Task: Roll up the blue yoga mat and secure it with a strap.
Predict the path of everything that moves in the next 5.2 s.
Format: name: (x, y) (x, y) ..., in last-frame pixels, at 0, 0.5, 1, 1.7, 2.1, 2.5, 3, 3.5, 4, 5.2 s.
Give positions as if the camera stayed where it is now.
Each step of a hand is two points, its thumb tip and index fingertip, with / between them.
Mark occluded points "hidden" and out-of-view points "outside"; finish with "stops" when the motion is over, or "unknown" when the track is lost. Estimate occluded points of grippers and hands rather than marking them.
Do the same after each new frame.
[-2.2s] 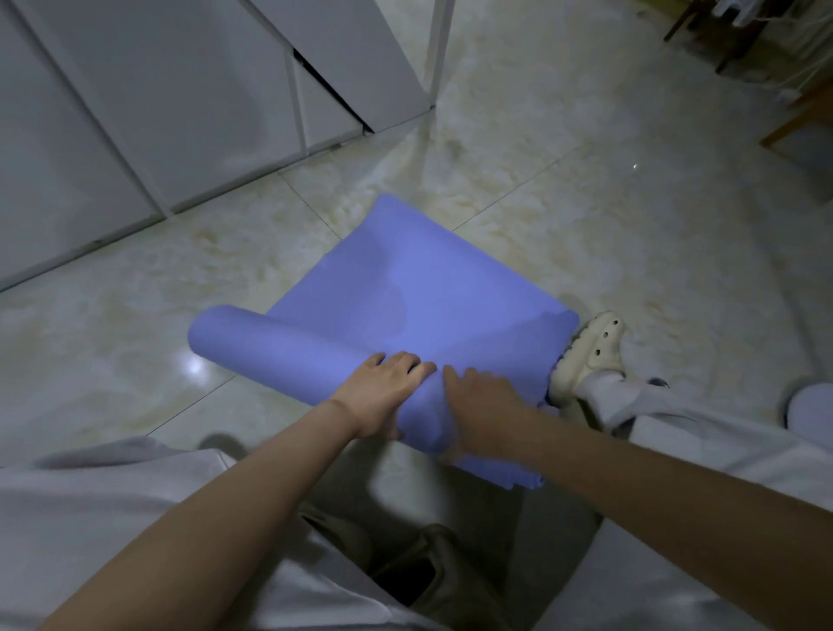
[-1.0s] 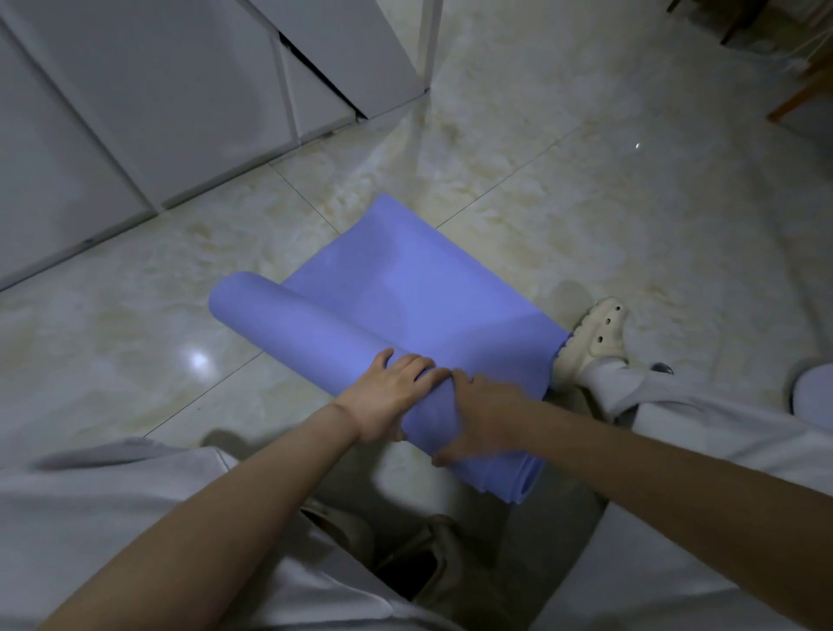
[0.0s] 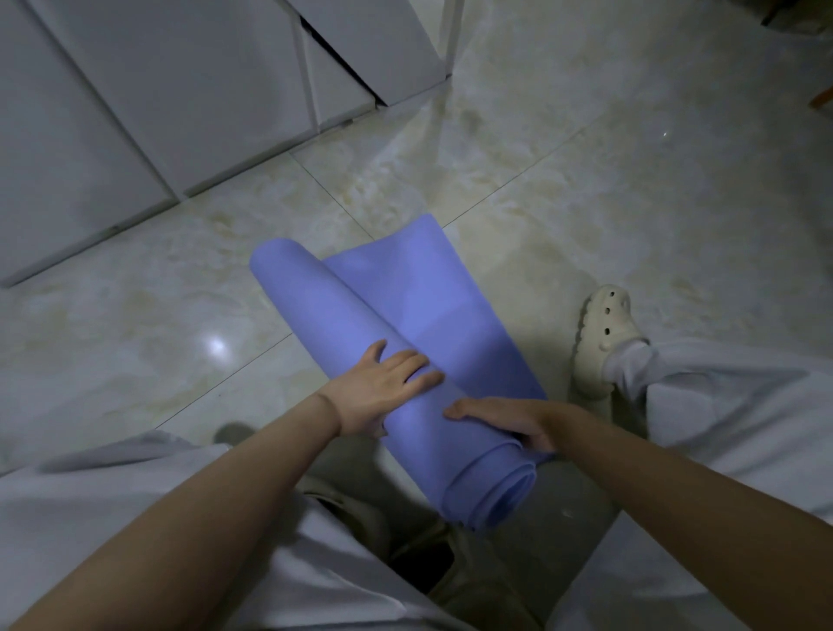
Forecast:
blue yoga mat: (397, 358) (409, 363) (383, 341) (367, 239) (396, 163) (365, 171) (352, 98) (346, 104) (375, 155) (404, 180)
left hand: (379, 437)/(428, 373) (398, 414)/(417, 338) (375, 317)/(366, 336) (396, 296)/(342, 278) (411, 325)/(344, 253) (386, 243)/(340, 188) (385, 252)/(300, 183) (378, 271)/(333, 188) (383, 294)/(336, 208) outside
right hand: (436, 418)/(439, 422) (421, 422)/(456, 376) (405, 389)/(418, 384) (368, 291)/(390, 290) (356, 217)/(418, 211) (363, 280)/(388, 216) (338, 196)/(378, 104) (342, 248)/(383, 166) (389, 308)/(401, 218) outside/(421, 27)

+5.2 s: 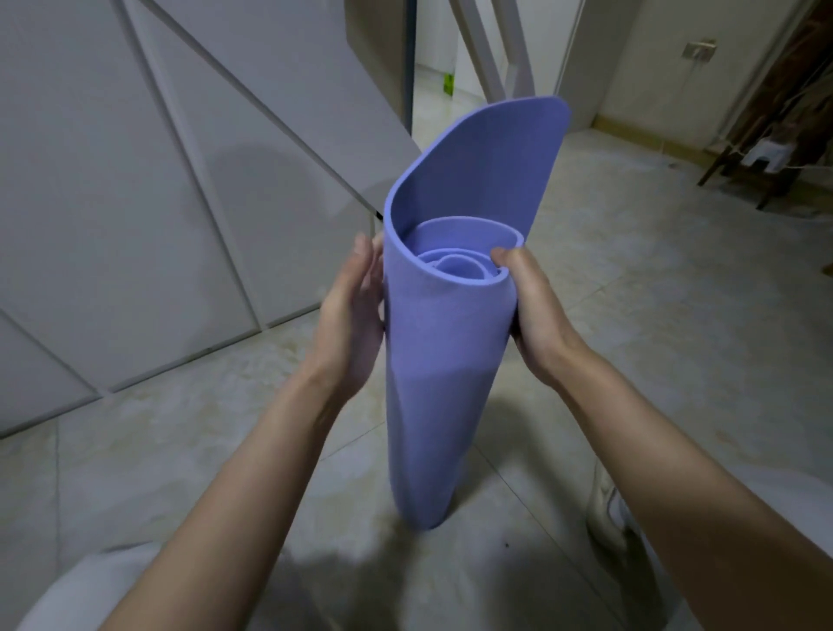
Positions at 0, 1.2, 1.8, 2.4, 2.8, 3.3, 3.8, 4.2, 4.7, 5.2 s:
blue yoga mat: (445, 351) (445, 399) (445, 412) (452, 424) (443, 435) (412, 440) (394, 450) (391, 461) (391, 424) (387, 408)
left hand: (385, 235)/(425, 234) (442, 297)/(426, 278) (421, 273)/(427, 296) (454, 282)/(453, 297) (431, 272)/(436, 310) (395, 285)/(408, 305) (408, 324)/(396, 322) (373, 336)/(376, 338) (342, 272)/(363, 320) (305, 275)/(306, 308)
right hand: (488, 253)/(460, 259) (448, 283)/(442, 286) (461, 300)/(455, 287) (465, 305)/(462, 288) (466, 328)/(438, 293) (415, 357)/(446, 310) (401, 322)/(375, 285) (411, 350)/(416, 320) (375, 341)/(361, 292) (372, 339)/(363, 292)

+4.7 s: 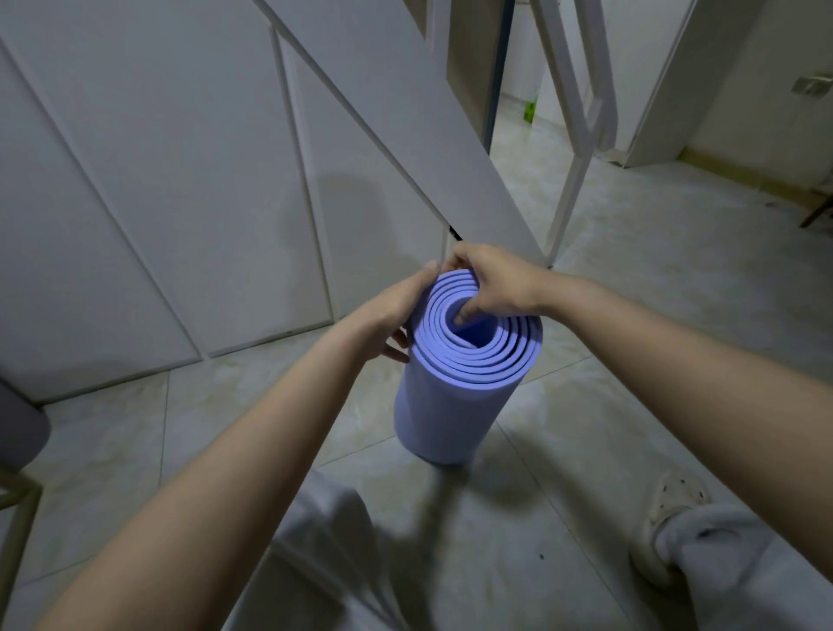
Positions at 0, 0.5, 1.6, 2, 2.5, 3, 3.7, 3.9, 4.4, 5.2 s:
blue yoga mat: (458, 390) (457, 376) (376, 372) (301, 363) (220, 423) (203, 440) (34, 591) (12, 612) (41, 584) (242, 360)
black elastic strap loop: hidden hidden hidden hidden outside outside outside outside outside (207, 270)
left hand: (436, 262)/(444, 305) (405, 262)/(405, 286) (361, 300)/(371, 269) (258, 284)/(270, 269) (183, 324)/(162, 307) (152, 335)/(110, 320) outside outside outside (218, 292)/(199, 272)
right hand: (453, 321)/(447, 280) (450, 320)/(449, 279) (405, 299)/(404, 286) (307, 282)/(307, 248) (208, 323)/(187, 266) (156, 336)/(134, 310) (19, 524)/outside outside (36, 514)/(13, 493) (249, 290)/(236, 252)

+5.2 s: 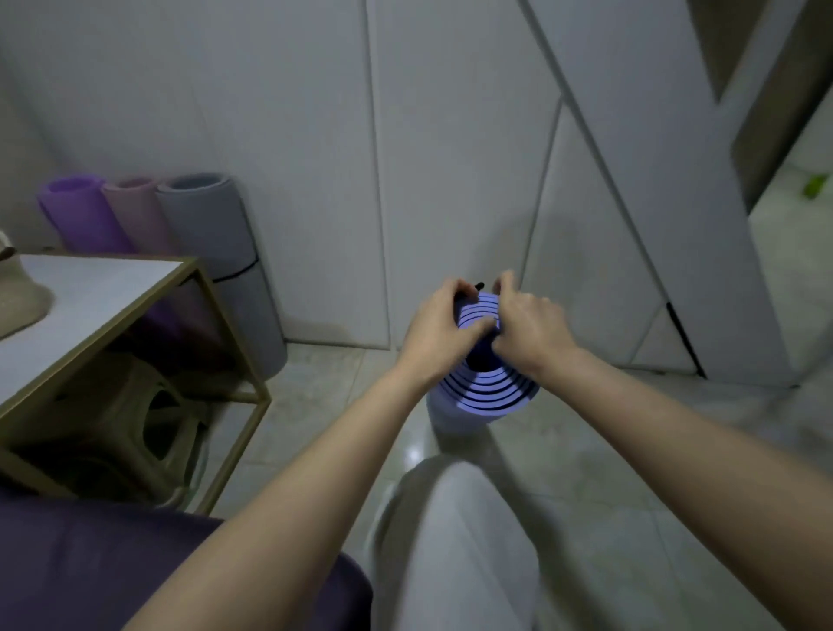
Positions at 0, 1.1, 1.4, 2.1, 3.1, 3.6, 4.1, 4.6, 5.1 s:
blue yoga mat: (479, 377) (647, 510) (625, 525) (645, 537) (674, 538) (689, 546) (695, 544) (683, 532) (669, 520)
black elastic strap loop: (469, 294) (636, 360) (629, 357) (659, 366) (683, 369) (695, 371) (703, 390) (716, 390) (700, 390)
left hand: (485, 318)/(475, 299) (676, 393)/(687, 356) (634, 390)/(642, 353) (657, 400)/(655, 384) (679, 375)/(656, 369) (655, 422)/(661, 381) (675, 400)/(647, 397) (713, 442)/(680, 404) (665, 405)/(631, 411)
right hand: (503, 322)/(502, 289) (663, 396)/(679, 378) (695, 360)/(715, 396) (735, 351)/(742, 393) (705, 444)/(725, 396) (718, 446)/(734, 409) (747, 447)/(768, 405) (736, 434)/(805, 388) (721, 424)/(785, 426)

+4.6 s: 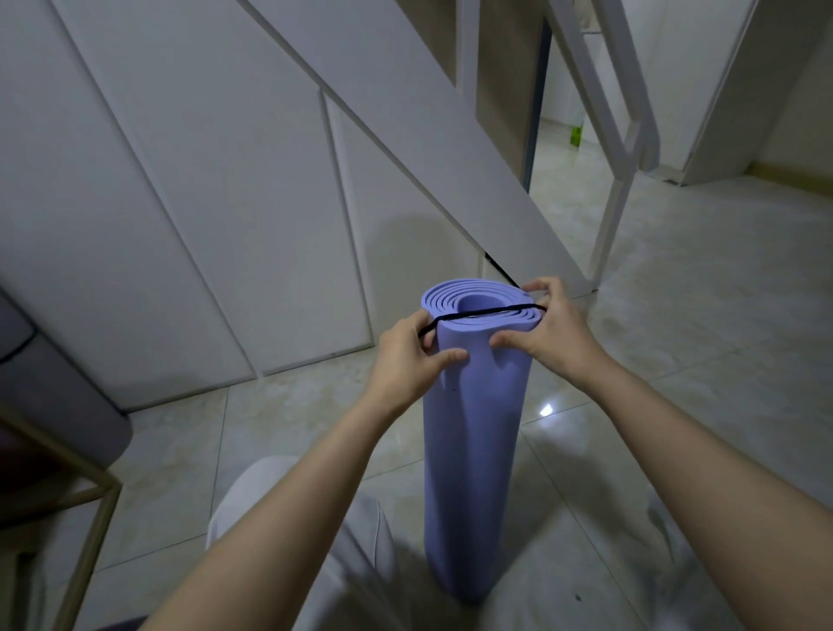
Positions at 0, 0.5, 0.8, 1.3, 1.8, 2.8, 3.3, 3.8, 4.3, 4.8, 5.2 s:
blue yoga mat: (471, 436) (460, 431) (461, 427) (457, 430) (454, 430) (456, 437) (456, 435) (458, 432) (454, 433) (429, 418) (445, 385)
black elastic strap loop: (482, 312) (471, 317) (472, 325) (456, 373) (455, 400) (458, 423) (458, 427) (460, 433) (454, 459) (432, 445) (450, 409)
left hand: (469, 355)/(446, 334) (441, 339)/(414, 353) (440, 331)/(413, 347) (420, 355)/(413, 367) (405, 361)/(412, 383) (406, 382)/(414, 393) (408, 375)/(414, 394) (414, 376)/(406, 386) (400, 418)/(398, 431) (366, 410)/(378, 425) (417, 403)/(429, 415)
right hand: (483, 342)/(521, 289) (471, 338)/(508, 323) (494, 327)/(507, 326) (496, 393)/(494, 387) (493, 409)/(488, 405) (516, 370)/(508, 387) (515, 381)/(512, 381) (502, 386)/(514, 387) (500, 419)/(502, 424) (471, 429)/(462, 432) (484, 379)/(478, 390)

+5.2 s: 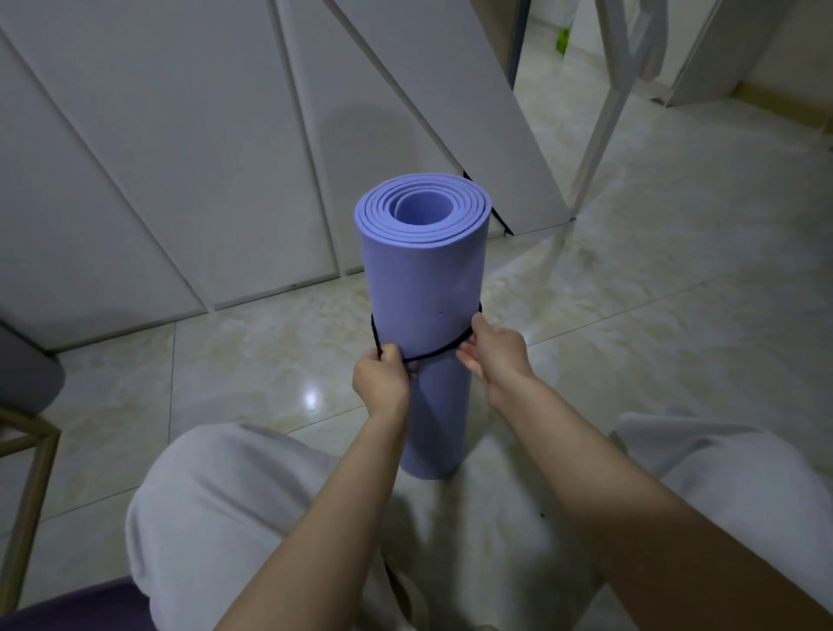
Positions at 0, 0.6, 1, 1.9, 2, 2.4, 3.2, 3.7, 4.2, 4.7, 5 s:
blue yoga mat: (427, 325) (441, 329) (442, 324) (448, 328) (451, 326) (462, 325) (460, 317) (430, 319) (434, 315) (417, 335) (405, 353)
black elastic strap loop: (432, 353) (444, 366) (442, 362) (441, 389) (441, 392) (443, 396) (443, 394) (426, 390) (431, 381) (417, 391) (417, 391)
left hand: (394, 346)/(408, 359) (409, 362)/(408, 369) (388, 317)/(383, 329) (386, 344)/(406, 341) (384, 342)/(400, 342) (390, 364)/(392, 352) (400, 368)/(410, 363) (375, 368)/(381, 370) (387, 351)/(394, 331) (367, 218)/(384, 223) (356, 219)/(355, 199)
right hand: (472, 318)/(465, 331) (487, 352)/(492, 342) (494, 315)/(497, 329) (498, 348)/(491, 351) (499, 352)/(489, 353) (497, 361)/(501, 352) (488, 365)/(479, 350) (484, 358)/(469, 348) (480, 350)/(469, 336) (456, 272)/(446, 163) (394, 296)/(397, 225)

